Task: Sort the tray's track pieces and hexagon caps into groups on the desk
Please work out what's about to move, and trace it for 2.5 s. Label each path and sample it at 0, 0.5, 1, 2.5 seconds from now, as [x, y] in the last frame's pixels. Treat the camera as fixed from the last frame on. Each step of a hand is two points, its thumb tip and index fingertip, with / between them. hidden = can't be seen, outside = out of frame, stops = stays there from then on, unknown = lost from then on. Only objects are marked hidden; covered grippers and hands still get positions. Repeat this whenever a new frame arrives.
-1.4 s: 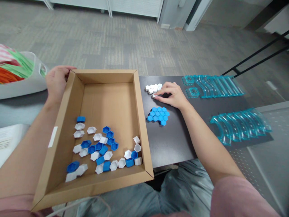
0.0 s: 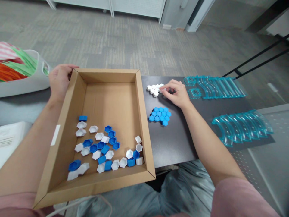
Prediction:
right hand: [160, 91]/[159, 90] [159, 92]/[157, 91] [163, 87]/[162, 84] [166, 88]/[163, 84]

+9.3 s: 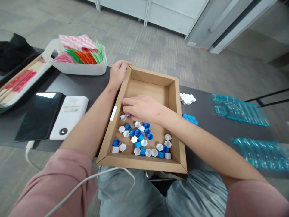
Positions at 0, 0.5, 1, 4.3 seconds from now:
white hexagon cap: [126, 113] [148, 107] [176, 101] [193, 102]
right hand: [129, 112]/[127, 113] [130, 111]/[124, 112] [171, 106]/[172, 99] [193, 105]/[192, 103]

